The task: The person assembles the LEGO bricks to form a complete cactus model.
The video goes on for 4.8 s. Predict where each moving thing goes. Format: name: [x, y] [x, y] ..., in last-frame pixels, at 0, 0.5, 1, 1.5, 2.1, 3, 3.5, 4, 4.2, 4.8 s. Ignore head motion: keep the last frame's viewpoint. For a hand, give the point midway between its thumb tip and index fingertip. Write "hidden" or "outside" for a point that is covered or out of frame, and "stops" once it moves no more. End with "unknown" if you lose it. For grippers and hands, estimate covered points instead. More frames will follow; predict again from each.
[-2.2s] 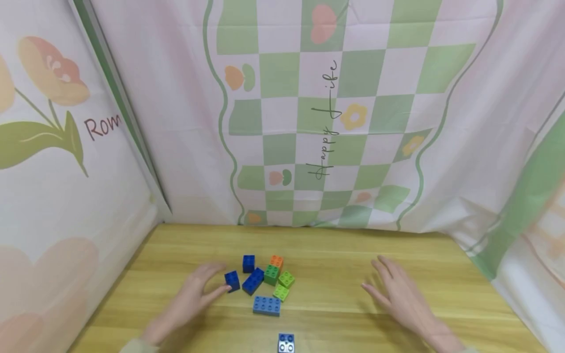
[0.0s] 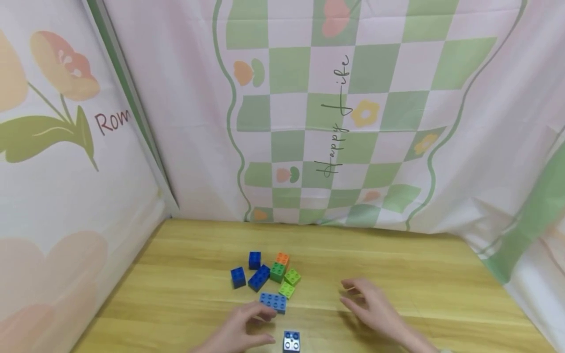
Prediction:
light blue long brick: [273, 303] [273, 303] [273, 303] [273, 303] [273, 303] [273, 303] [272, 302] [280, 304] [284, 306] [288, 306]
left hand: [288, 326] [292, 333] [297, 338] stops
right hand: [353, 292] [342, 293] [332, 299] [317, 304] [306, 304] [296, 304] [295, 304] [302, 306] stops

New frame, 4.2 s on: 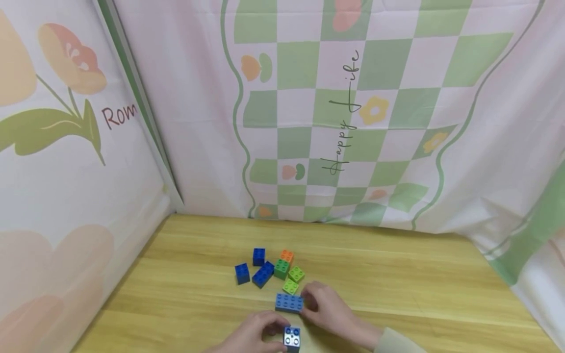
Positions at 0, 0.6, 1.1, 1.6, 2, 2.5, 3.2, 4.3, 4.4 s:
dark blue square brick: [291, 337] [292, 337] [292, 337] [291, 334] [289, 328] stops
light blue long brick: [289, 303] [292, 304] [296, 303] [300, 302] [302, 300] [302, 301] [300, 308] [297, 313] [297, 313]
left hand: [301, 338] [301, 338] [301, 337] [300, 334] [299, 329] [298, 325] [299, 321] unknown

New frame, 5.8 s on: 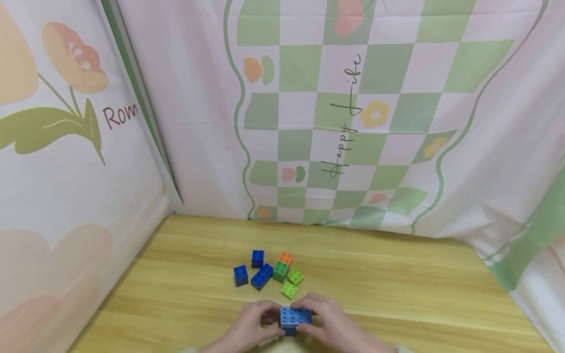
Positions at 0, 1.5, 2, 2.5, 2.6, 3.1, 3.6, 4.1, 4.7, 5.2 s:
right hand: [303, 318] [304, 317] [304, 317] [305, 318] [305, 318] [305, 319] [305, 319] [304, 319] [305, 318] [309, 308]

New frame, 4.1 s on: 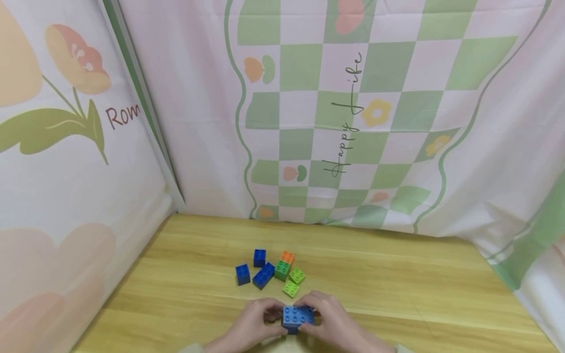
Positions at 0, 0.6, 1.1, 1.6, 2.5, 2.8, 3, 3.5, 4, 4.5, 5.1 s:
right hand: [306, 318] [306, 317] [311, 307] [316, 297] [318, 276] [315, 275] [314, 274] [311, 274] [311, 276] [312, 278] [315, 279]

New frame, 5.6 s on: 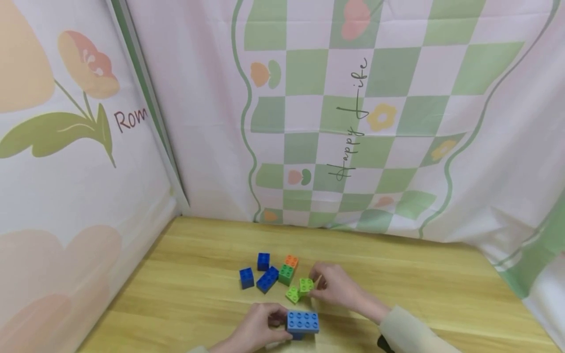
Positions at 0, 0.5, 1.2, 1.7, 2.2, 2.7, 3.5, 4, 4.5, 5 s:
lime green square brick: [306, 286] [305, 289] [304, 300] [300, 307] [298, 313] [296, 315] stops
right hand: [321, 288] [320, 291] [319, 302] [314, 309] [311, 314] [310, 317] stops

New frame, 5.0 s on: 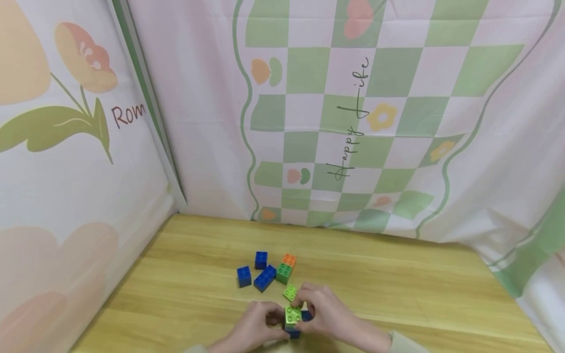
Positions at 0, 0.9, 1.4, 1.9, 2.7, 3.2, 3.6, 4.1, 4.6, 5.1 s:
left hand: [303, 327] [303, 326] [303, 327] [303, 327] [302, 327] [298, 324] [281, 309] [273, 298] [269, 291] [270, 285]

